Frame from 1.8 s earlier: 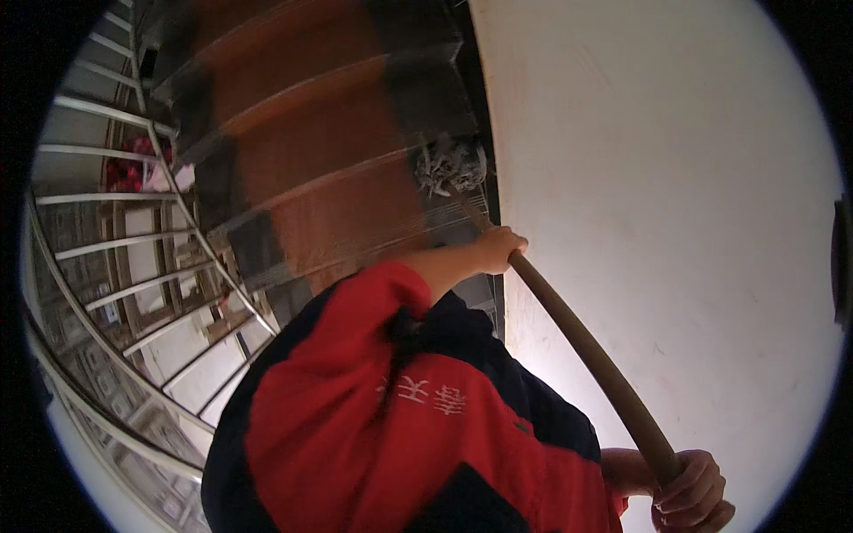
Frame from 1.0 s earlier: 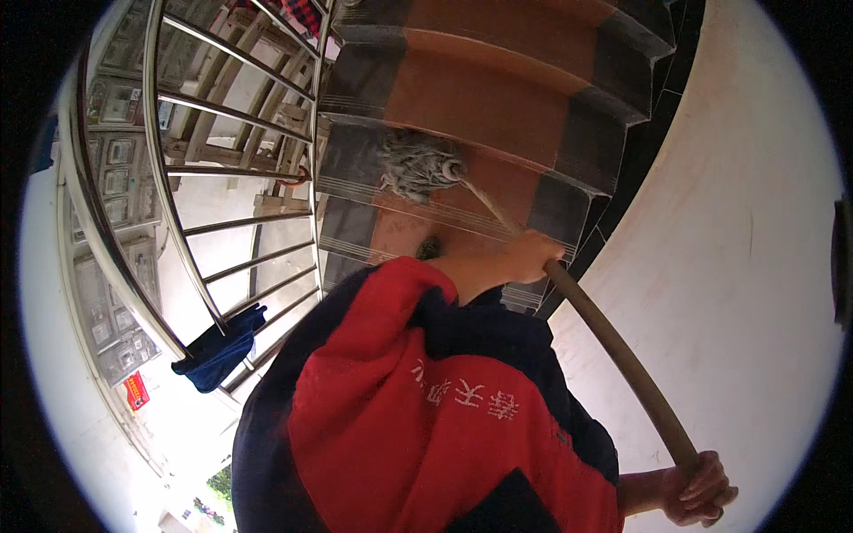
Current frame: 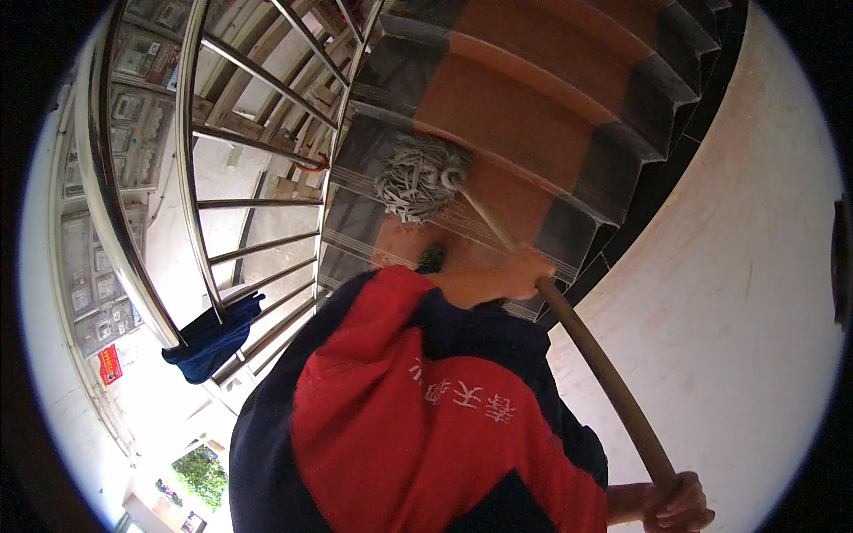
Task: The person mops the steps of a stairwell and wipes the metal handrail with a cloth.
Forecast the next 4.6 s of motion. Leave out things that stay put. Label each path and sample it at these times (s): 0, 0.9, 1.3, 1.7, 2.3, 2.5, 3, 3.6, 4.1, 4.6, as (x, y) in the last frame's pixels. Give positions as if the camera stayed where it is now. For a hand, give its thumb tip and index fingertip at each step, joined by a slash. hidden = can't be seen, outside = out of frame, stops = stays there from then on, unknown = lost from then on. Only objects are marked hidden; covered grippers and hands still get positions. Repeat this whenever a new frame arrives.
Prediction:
wooden-handled string mop: (549, 290) (569, 420) (545, 427) (450, 351) (579, 399) (586, 417) (504, 368) (513, 375) (598, 432) (555, 326)
left hand: (534, 283)/(542, 274) (567, 403)/(570, 400) (539, 405)/(544, 403) (450, 298)/(454, 291) (585, 368)/(587, 366) (586, 387)/(589, 387) (504, 328)/(510, 323) (514, 326)/(517, 324) (606, 404)/(610, 403) (557, 251)/(558, 244)
right hand: (684, 532)/(685, 523) outside outside (538, 530)/(546, 529) outside outside outside outside outside (544, 516)/(553, 514)

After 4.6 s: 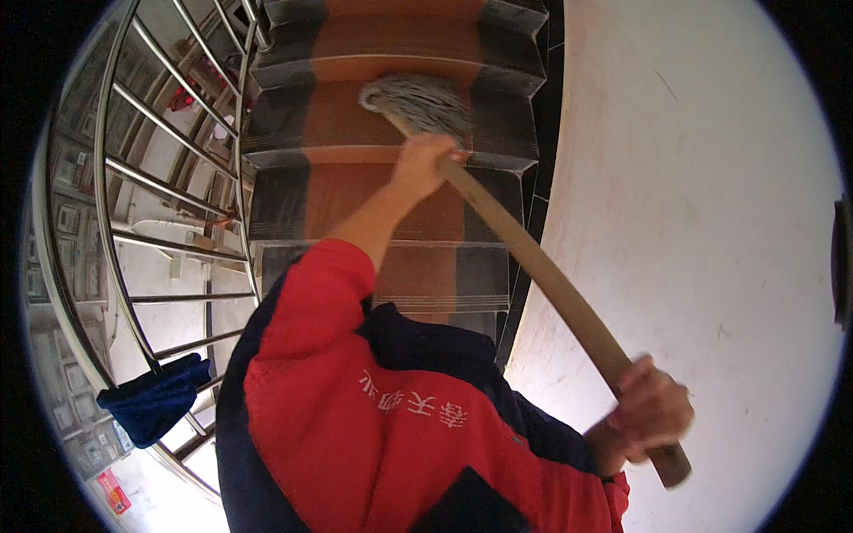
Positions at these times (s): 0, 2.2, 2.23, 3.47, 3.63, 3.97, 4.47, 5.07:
wooden-handled string mop: (461, 181) (566, 386) (558, 382) (359, 336) (372, 357) (496, 413) (520, 456) (341, 416)
left hand: (455, 159)/(451, 151) (545, 386)/(549, 386) (538, 380)/(541, 379) (371, 318)/(369, 314) (375, 332)/(371, 331) (496, 394)/(495, 393) (519, 434)/(523, 431) (349, 365)/(345, 363)
right hand: (621, 447)/(634, 440) outside outside (552, 469)/(568, 459) (557, 461)/(571, 456) outside outside (482, 530)/(495, 528)

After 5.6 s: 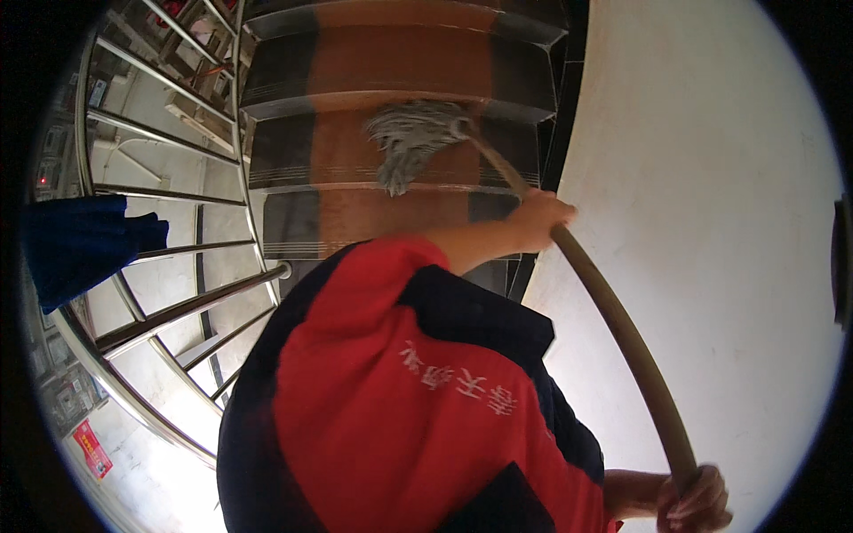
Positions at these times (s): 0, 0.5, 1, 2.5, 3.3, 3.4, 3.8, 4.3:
wooden-handled string mop: (564, 239) (556, 265) (365, 222) (379, 186) (612, 358) (611, 372) (651, 319) (595, 362)
left hand: (558, 231)/(560, 229) (543, 261)/(549, 253) (370, 198)/(365, 193) (386, 165)/(384, 157) (584, 343)/(591, 342) (585, 356)/(591, 355) (629, 297)/(635, 298) (566, 356)/(571, 358)
right hand: outside/(703, 525) (746, 504)/(762, 494) (660, 434)/(677, 420) (711, 430)/(716, 415) unknown

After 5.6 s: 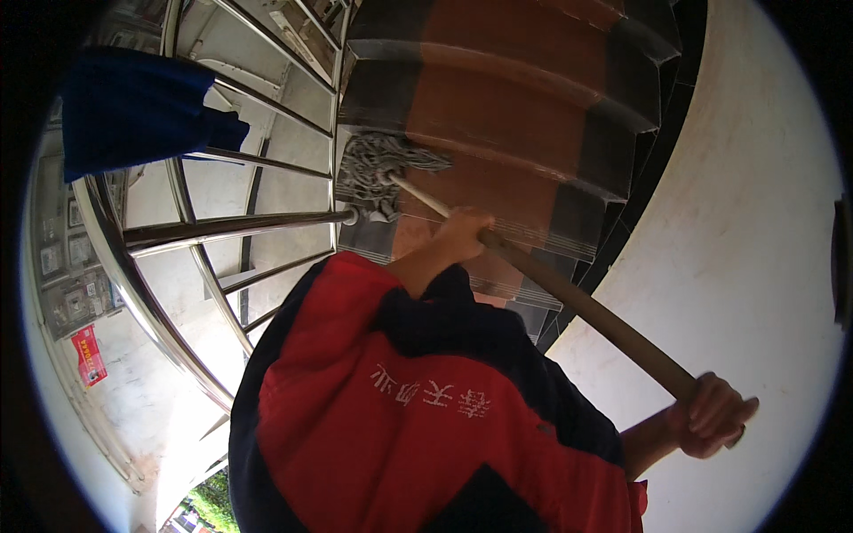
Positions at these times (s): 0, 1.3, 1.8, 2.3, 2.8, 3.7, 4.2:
wooden-handled string mop: (496, 244) (574, 369) (432, 341) (610, 380) (566, 378) (559, 366) (614, 371)
left hand: (483, 240)/(487, 232) (564, 367)/(570, 364) (435, 271)/(433, 266) (615, 346)/(618, 344) (561, 348)/(568, 343) (561, 319)/(561, 318) (619, 365)/(619, 363)

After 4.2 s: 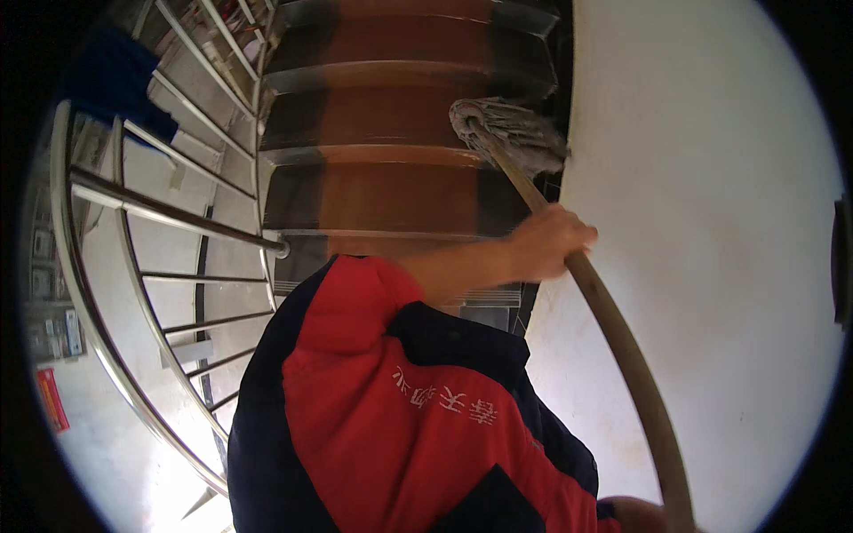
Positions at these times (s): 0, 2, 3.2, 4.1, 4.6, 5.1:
wooden-handled string mop: (578, 264) (608, 352) (410, 303) (343, 320) (424, 337) (430, 306)
left hand: (581, 253)/(579, 249) (596, 337)/(603, 337) (384, 306)/(385, 297) (360, 311)/(357, 306) (422, 337)/(426, 318) (167, 128)/(152, 93)

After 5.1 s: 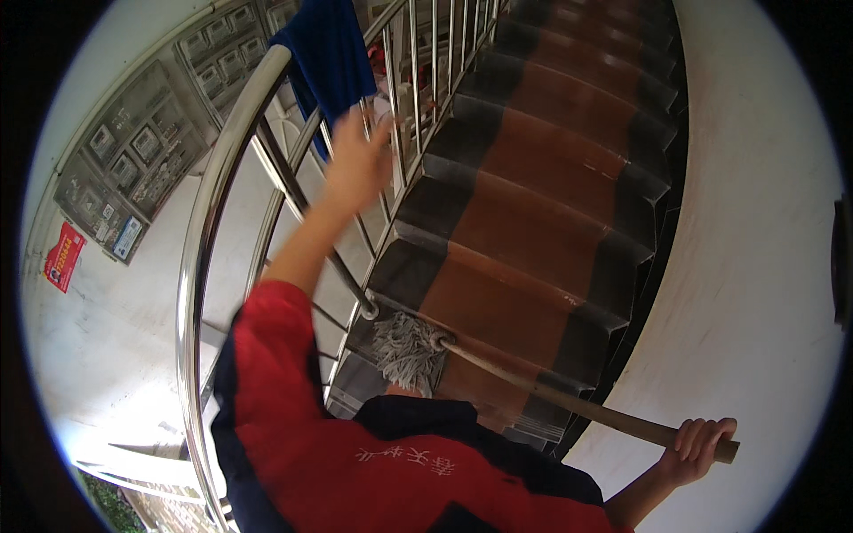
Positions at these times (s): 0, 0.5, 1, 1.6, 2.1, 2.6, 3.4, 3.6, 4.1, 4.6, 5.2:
wooden-handled string mop: (549, 393) (563, 374) (547, 397) (429, 464) (395, 478) (352, 492) (424, 423) (396, 425) (394, 464) (337, 499) (314, 516)
blue cleaning cloth: (329, 64) (345, 56) (323, 111) (215, 447) (221, 506) (213, 462) (285, 193) (280, 213) (243, 420) (244, 473) (237, 530)
left hand: (393, 157)/(402, 120) (339, 3)/outside (301, 62)/(274, 31) (206, 442)/(178, 436) (221, 507)/(197, 497) (232, 465)/(215, 457) (295, 199)/(292, 185) (287, 218)/(285, 204) (244, 404)/(238, 395) (248, 473)/(244, 470) (239, 517)/(239, 517)
right hand: (719, 433)/(716, 428) (717, 439)/(718, 437) (713, 448)/(710, 445) outside unknown

